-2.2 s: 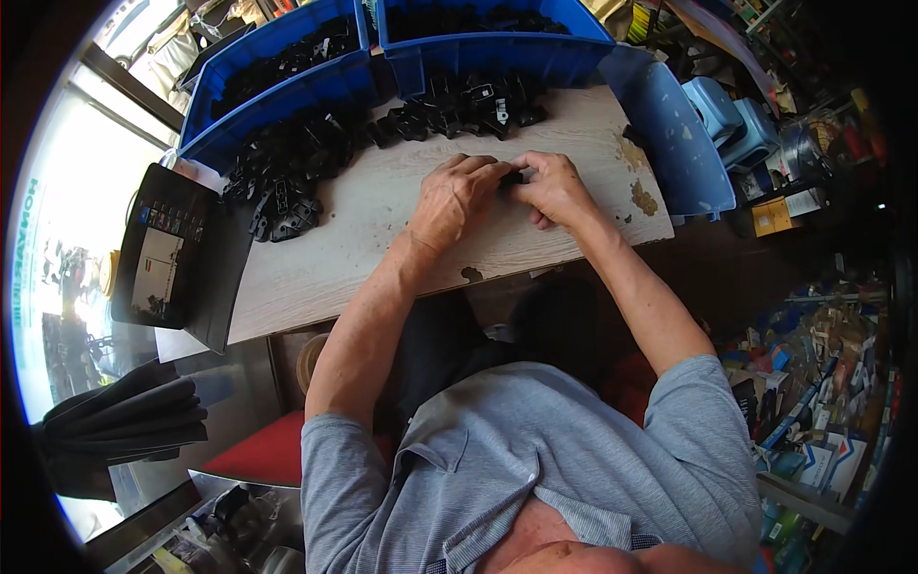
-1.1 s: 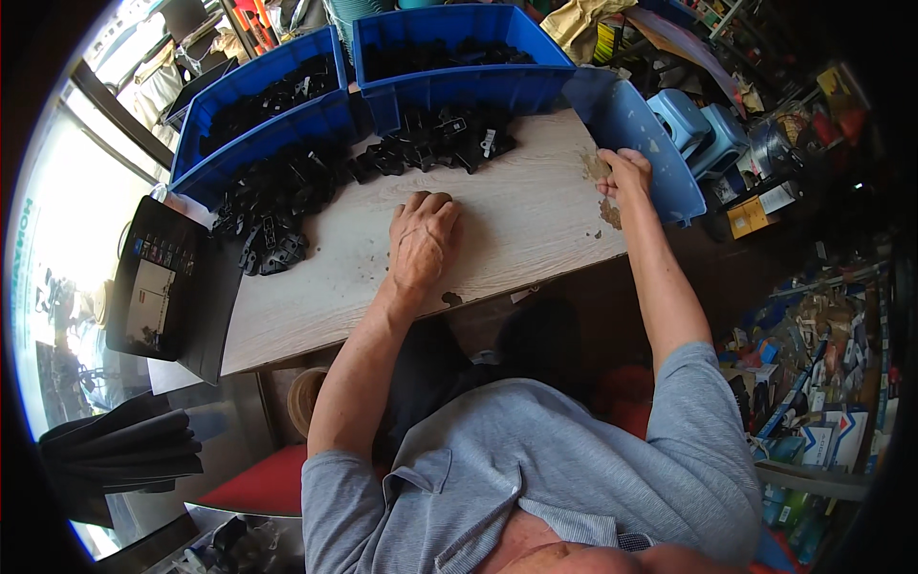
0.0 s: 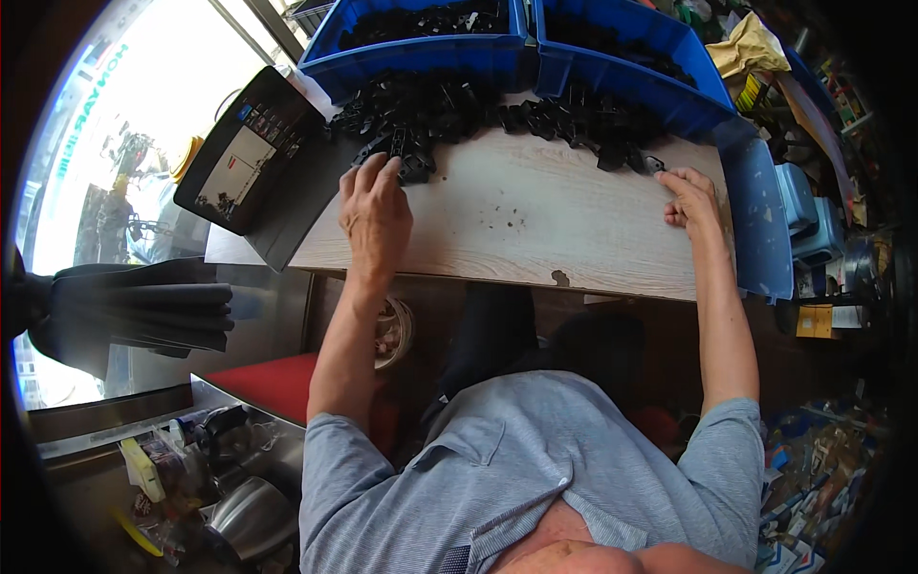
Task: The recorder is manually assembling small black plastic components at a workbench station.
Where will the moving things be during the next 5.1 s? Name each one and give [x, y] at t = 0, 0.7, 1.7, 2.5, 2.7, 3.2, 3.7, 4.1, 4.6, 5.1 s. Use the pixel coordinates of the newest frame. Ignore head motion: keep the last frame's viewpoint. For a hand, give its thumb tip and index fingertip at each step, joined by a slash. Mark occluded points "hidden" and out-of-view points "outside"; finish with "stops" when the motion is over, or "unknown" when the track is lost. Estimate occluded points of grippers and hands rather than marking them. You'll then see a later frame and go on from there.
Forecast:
black plastic housing: [653, 165] [647, 193] [594, 216] [604, 207] [609, 206] [594, 218] [658, 202] [717, 193] stops
black plastic housing: hidden hidden [643, 165] [643, 165] [643, 165] [643, 165] [643, 165] [643, 165] [646, 161] [638, 188]
black plastic insert: hidden hidden hidden hidden hidden hidden hidden [404, 171] [490, 197] [536, 209]
left hand: [389, 180]/[397, 158] [387, 183]/[377, 183] [567, 206]/[570, 192] [582, 207]/[598, 194] [582, 211]/[606, 200] [564, 239]/[588, 214] [401, 186]/[391, 172] [407, 181]/[400, 163] [485, 208]/[482, 187] [532, 220]/[532, 199]
right hand: [656, 174]/[663, 177] [651, 202]/[653, 206] [580, 225]/[580, 215] [591, 220]/[584, 204] [593, 218]/[587, 201] [583, 232]/[580, 212] [659, 216]/[662, 210] [685, 183]/[684, 185] [647, 169]/[650, 172] [644, 199]/[653, 188]

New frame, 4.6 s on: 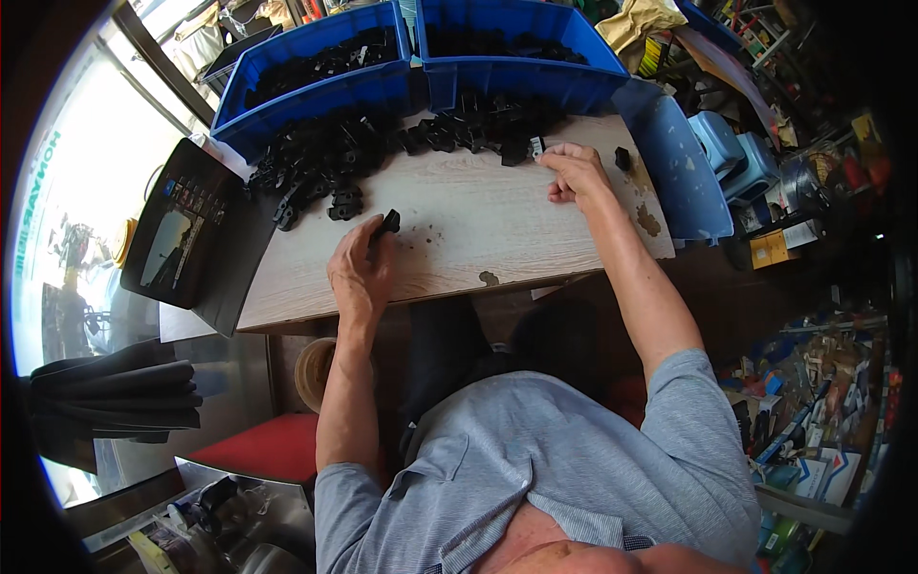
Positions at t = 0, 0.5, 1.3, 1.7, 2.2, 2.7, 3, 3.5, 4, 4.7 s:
black plastic housing: [536, 148] [532, 176] [523, 199] [525, 195] [529, 195] [600, 150] [596, 133] stops
black plastic insert: [387, 225] [430, 224] hidden hidden hidden hidden hidden hidden hidden hidden
black plastic housing: [512, 152] [512, 152] [512, 152] [512, 152] [512, 152] [512, 152] [512, 152] [509, 155] [537, 160] [534, 172]
black plastic insert: hidden hidden hidden hidden hidden [358, 217] [388, 219] [422, 209] stops
left hand: [385, 237]/[378, 218] [430, 236]/[424, 216] [499, 201]/[521, 187] [502, 210]/[524, 185] [397, 192]/[386, 168] [357, 228]/[348, 223] [383, 231]/[376, 228] [413, 225]/[412, 208] stops
right hand: [538, 155]/[543, 157] [539, 184]/[548, 172] [521, 210]/[519, 196] [525, 207]/[518, 192] [531, 207]/[538, 197] [602, 157]/[605, 158] [578, 151]/[582, 155] [510, 148]/[524, 153] [532, 165]/[537, 167] [545, 174]/[548, 172]

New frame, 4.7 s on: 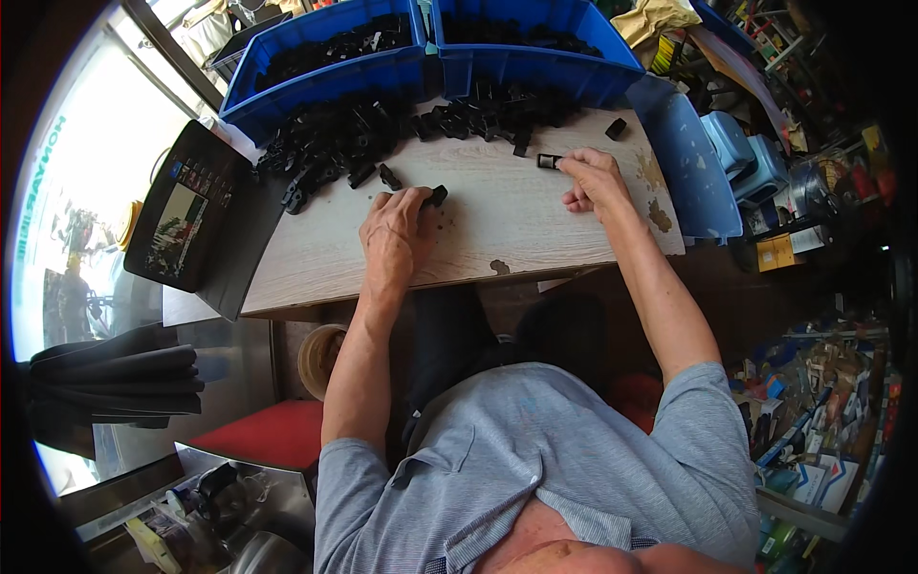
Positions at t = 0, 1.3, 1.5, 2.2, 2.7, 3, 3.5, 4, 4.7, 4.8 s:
black plastic housing: [548, 161] [528, 176] [528, 178] [589, 146] [639, 160] stops
black plastic insert: [390, 178] [390, 178] [390, 178] [385, 173] [395, 174] [410, 171] [452, 162] [475, 189] hidden hidden
black plastic housing: [521, 143] [521, 143] [521, 143] [521, 143] [521, 143] [512, 146] [500, 163] [487, 184] [478, 187] [478, 192]
left hand: [428, 208]/[427, 193] [504, 189]/[524, 169] [503, 196]/[523, 173] [388, 195]/[386, 174] [383, 176]/[378, 174] [401, 183]/[401, 163] [449, 170]/[448, 156] [468, 191]/[477, 173] [455, 213]/[471, 185] [454, 216]/[468, 189]
right hand: [559, 163]/[562, 161] [529, 190]/[523, 178] [530, 192]/[524, 177] [589, 155]/[593, 158] [542, 140]/[551, 150] [510, 136]/[518, 143] [502, 166]/[505, 171] [484, 193]/[484, 176] [478, 200]/[475, 183] [475, 204]/[474, 186]

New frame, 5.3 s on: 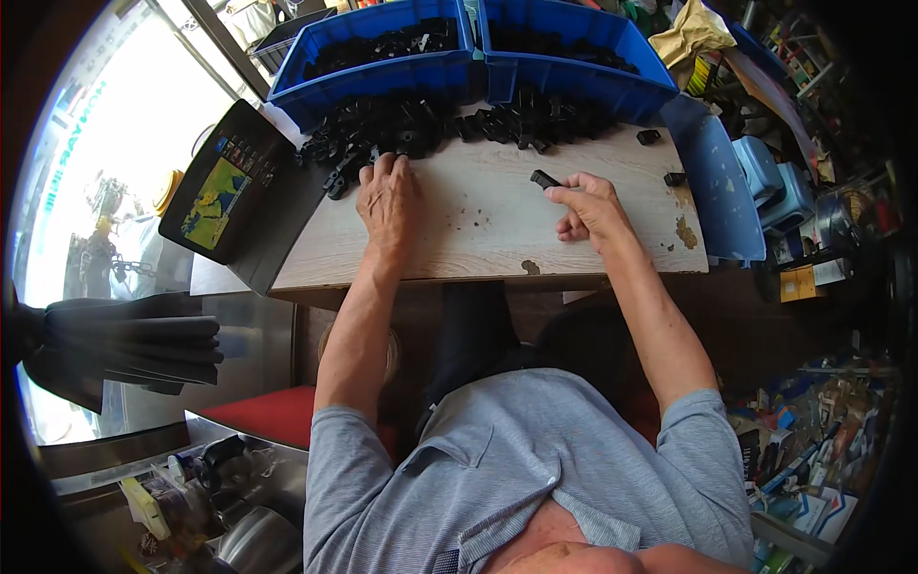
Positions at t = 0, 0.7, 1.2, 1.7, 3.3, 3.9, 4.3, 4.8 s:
black plastic housing: [545, 181] [657, 163] [652, 151] stops
black plastic insert: hidden [429, 164] [454, 163] [453, 163] hidden hidden hidden hidden
black plastic housing: hidden hidden hidden [543, 154] [548, 186] [537, 192] [560, 179] [649, 165]
left hand: [408, 178]/[404, 156] [421, 170]/[419, 159] [446, 179]/[448, 159] [445, 175]/[445, 158] [524, 194]/[542, 180] [484, 180]/[493, 156] [425, 165]/[433, 146] [436, 169]/[445, 152]
right hand: [548, 189]/[557, 188] [641, 170]/[642, 170] [541, 147]/[556, 143] [540, 163]/[556, 172] [543, 198]/[536, 186] [542, 206]/[542, 193] [561, 190]/[567, 183] [642, 151]/[647, 156]

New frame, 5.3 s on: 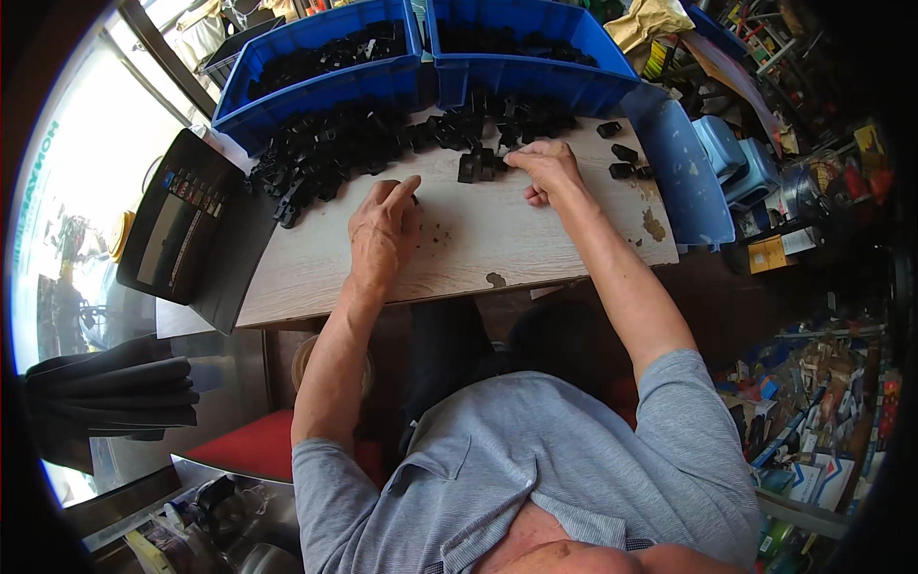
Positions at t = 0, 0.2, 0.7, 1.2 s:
black plastic insert: [413, 201] [408, 194] [427, 193] [496, 195]
black plastic housing: [505, 158] [501, 158] [518, 164] [514, 198]
left hand: [407, 204]/[411, 182] [399, 210]/[402, 189] [417, 210]/[420, 187] [483, 202]/[492, 181]
right hand: [507, 156]/[516, 159] [508, 157]/[512, 159] [514, 174]/[527, 167] [515, 208]/[515, 195]

